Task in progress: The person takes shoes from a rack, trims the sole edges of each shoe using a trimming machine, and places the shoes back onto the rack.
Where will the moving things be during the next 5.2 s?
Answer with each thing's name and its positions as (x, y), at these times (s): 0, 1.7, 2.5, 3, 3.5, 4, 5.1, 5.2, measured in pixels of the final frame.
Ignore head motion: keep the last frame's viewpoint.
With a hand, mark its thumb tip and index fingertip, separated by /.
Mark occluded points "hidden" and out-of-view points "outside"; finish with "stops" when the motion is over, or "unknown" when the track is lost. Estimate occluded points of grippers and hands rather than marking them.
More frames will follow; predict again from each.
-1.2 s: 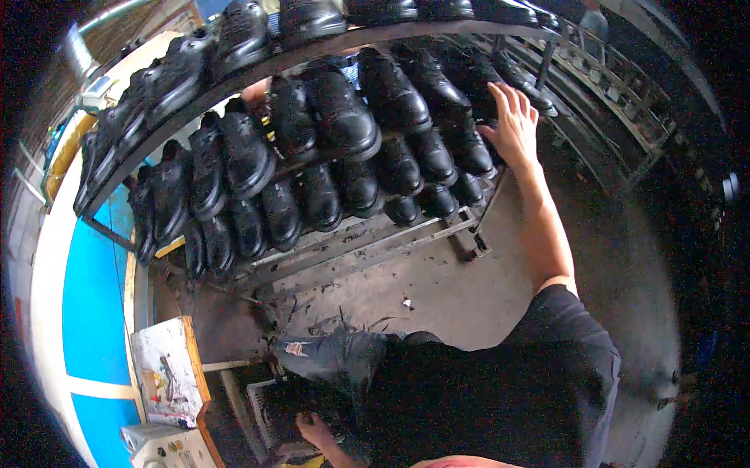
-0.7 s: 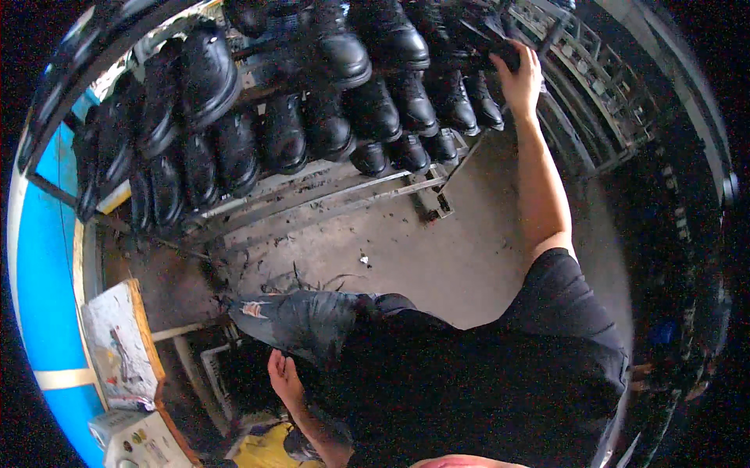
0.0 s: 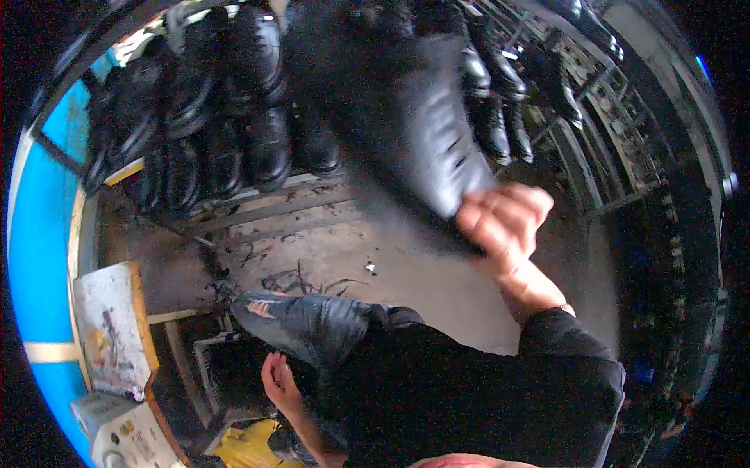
black leather lace-up shoe: (404, 135) (252, 450) (252, 451) (256, 414) (224, 401) (231, 413) (251, 435) (258, 425)
left hand: (286, 365)/(271, 353) outside (266, 458)/(240, 458) (266, 455)/(243, 450) (269, 454)/(250, 456) (275, 458)/(266, 444) (277, 447)/(245, 455) (281, 442)/(250, 450)
right hand: (471, 215)/(478, 209) (249, 427)/(210, 414) (267, 445)/(226, 445) (280, 378)/(229, 374) (220, 358)/(164, 352) (214, 398)/(160, 401) (266, 438)/(211, 429) (275, 419)/(230, 408)

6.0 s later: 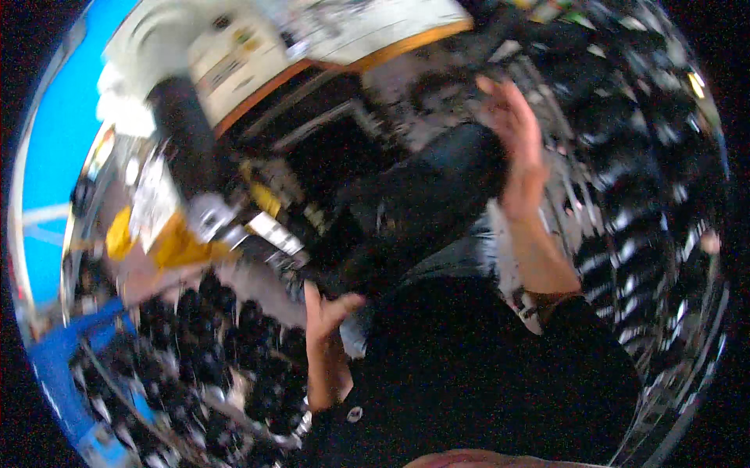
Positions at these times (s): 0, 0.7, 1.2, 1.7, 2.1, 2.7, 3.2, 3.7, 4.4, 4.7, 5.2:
black leather lace-up shoe: (408, 211) (505, 246) (644, 352) (642, 329) (642, 329) hidden hidden hidden hidden hidden hidden
black leather lace-up shoe: hidden (657, 350) (657, 350) (657, 350) (648, 366) (345, 174) (323, 150) (323, 145) (268, 184) (257, 194) (263, 190)
left hand: (360, 294)/(331, 253) (414, 238)/(425, 200) (412, 213)/(423, 200) (389, 213)/(397, 202) (388, 218)/(395, 203) (296, 219)/(271, 176) (282, 224)/(255, 193) (286, 204)/(251, 165) (229, 241)/(209, 213) (226, 244)/(195, 222) (266, 206)/(240, 181)
right hand: (532, 177)/(501, 84) (536, 321)/(597, 268) (635, 355)/(632, 381) (607, 358)/(634, 368) (640, 366)/(650, 381) (440, 157)/(438, 140) (404, 120)/(427, 90) (424, 131)/(440, 93) (315, 173)/(311, 118) (298, 188)/(288, 142) (279, 197)/(263, 165)

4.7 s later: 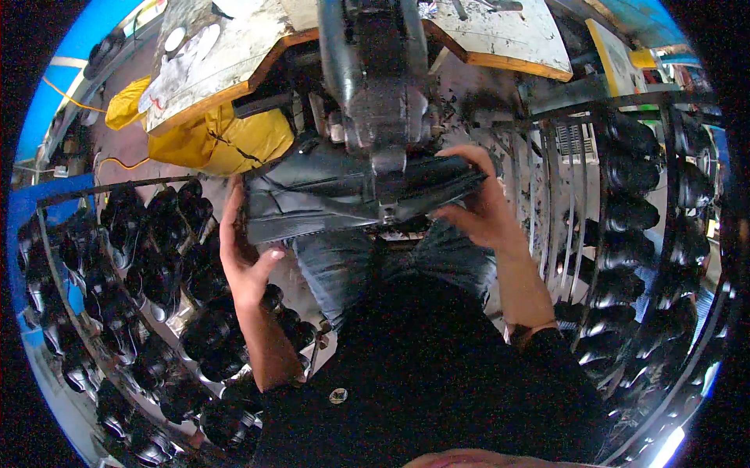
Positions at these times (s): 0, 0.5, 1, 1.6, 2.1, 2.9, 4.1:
black leather lace-up shoe: (361, 193) (380, 198) (393, 194) (443, 168) (415, 188) (382, 206) (387, 197)
left hand: (289, 251)/(235, 188) (375, 223)/(359, 172) (384, 238)/(361, 177) (360, 227)/(332, 181) (305, 223)/(313, 196) (369, 240)/(363, 176) (379, 247)/(343, 202)
right hand: (428, 217)/(446, 152) (403, 221)/(405, 168) (410, 236)/(417, 162) (503, 200)/(514, 125) (488, 227)/(502, 128) (396, 244)/(390, 154) (416, 244)/(417, 167)

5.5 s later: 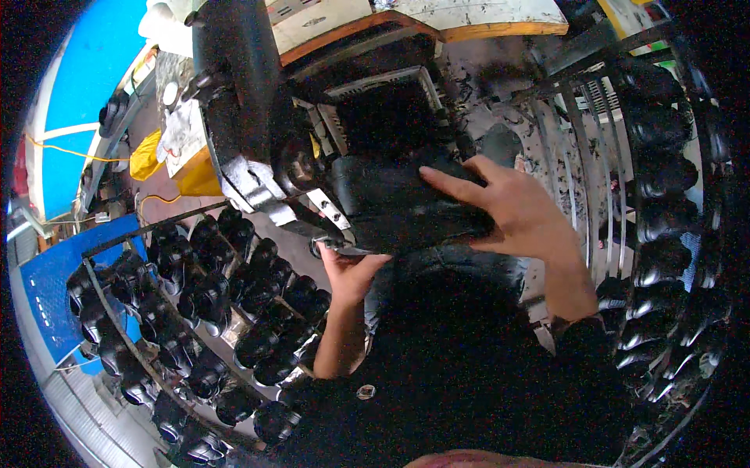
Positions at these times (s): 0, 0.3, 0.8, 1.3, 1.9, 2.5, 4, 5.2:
black leather lace-up shoe: (408, 205) (424, 204) (424, 191) (455, 191) (584, 255) (628, 388) hidden hidden
black leather lace-up shoe: (648, 82) (648, 82) (648, 82) (648, 82) (648, 82) (648, 82) (464, 114) (307, 131)
left hand: (383, 253)/(334, 217) (401, 252)/(353, 209) (392, 249)/(337, 211) (392, 257)/(350, 212) (495, 244)/(517, 226) (506, 253)/(528, 236) (393, 166)/(376, 134) (300, 211)/(274, 178)
right hand: (472, 247)/(430, 172) (489, 235)/(450, 168) (501, 228)/(430, 168) (586, 192)/(578, 114) (653, 324)/(661, 238) (611, 407)/(600, 413) (544, 143)/(548, 120) (425, 141)/(419, 88)

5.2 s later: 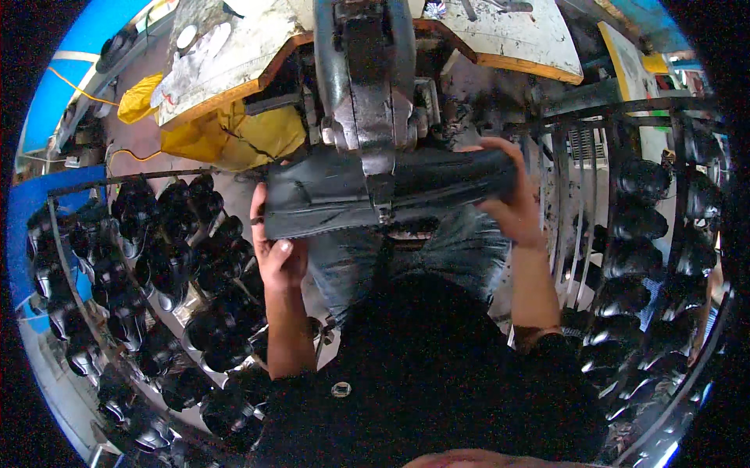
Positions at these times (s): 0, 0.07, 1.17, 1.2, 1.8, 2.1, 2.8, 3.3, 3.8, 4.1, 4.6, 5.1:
black leather lace-up shoe: (387, 191) (383, 192) (524, 180) (521, 178) (464, 177) (479, 168) (453, 162) (334, 193) (392, 198) (413, 186) (443, 189) (582, 181)
left hand: (288, 245)/(261, 185) (282, 245)/(260, 185) (381, 229)/(368, 179) (381, 231)/(366, 181) (379, 218)/(371, 183) (378, 232)/(361, 203) (344, 213)/(356, 189) (260, 236)/(270, 211) (375, 239)/(359, 153) (387, 242)/(356, 174) (384, 242)/(367, 199) (380, 210)/(369, 181)
right hand: (476, 209)/(487, 139) (467, 211)/(480, 142) (396, 233)/(399, 162) (395, 236)/(397, 164) (459, 224)/(465, 156) (518, 202)/(535, 131) (545, 207)/(563, 107) (443, 234)/(472, 137) (398, 242)/(402, 151) (405, 243)/(429, 143) (500, 214)/(503, 169) (544, 235)/(588, 210)

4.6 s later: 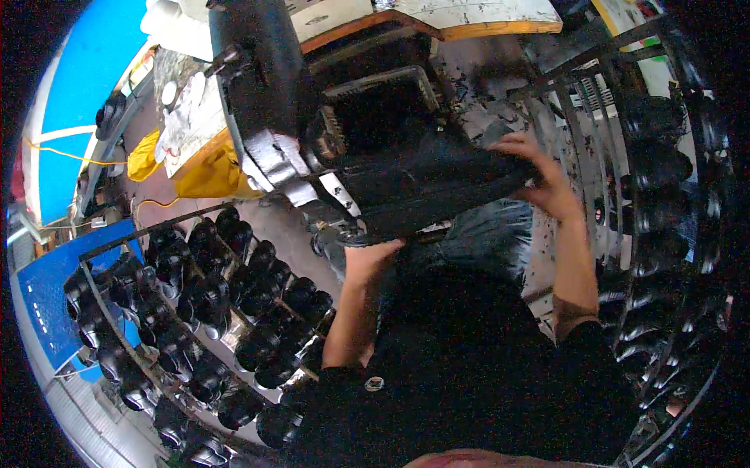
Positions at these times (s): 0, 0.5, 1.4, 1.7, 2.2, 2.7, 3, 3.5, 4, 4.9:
black leather lace-up shoe: (431, 187) (568, 149) (595, 89) (601, 73) stops
black leather lace-up shoe: (652, 117) (652, 117) (643, 124) (459, 174) (444, 172) (346, 193) (309, 213) (313, 212) (346, 201) (317, 205)
left hand: (398, 245)/(375, 206) (393, 212)/(378, 186) (415, 233)/(408, 206) (388, 214)/(362, 170) (382, 243)/(332, 169) (316, 252)/(278, 196) (282, 259)/(249, 214) (353, 231)/(315, 176) (347, 230)/(309, 193) (316, 235)/(276, 201)
right hand: (509, 194)/(500, 149) (554, 211)/(595, 176) (630, 145)/(651, 137) (559, 178)/(571, 156) (574, 157)/(584, 133) (472, 179)/(485, 99) (428, 202)/(434, 135) (379, 221)/(372, 170) (422, 213)/(433, 162) (391, 223)/(398, 173)

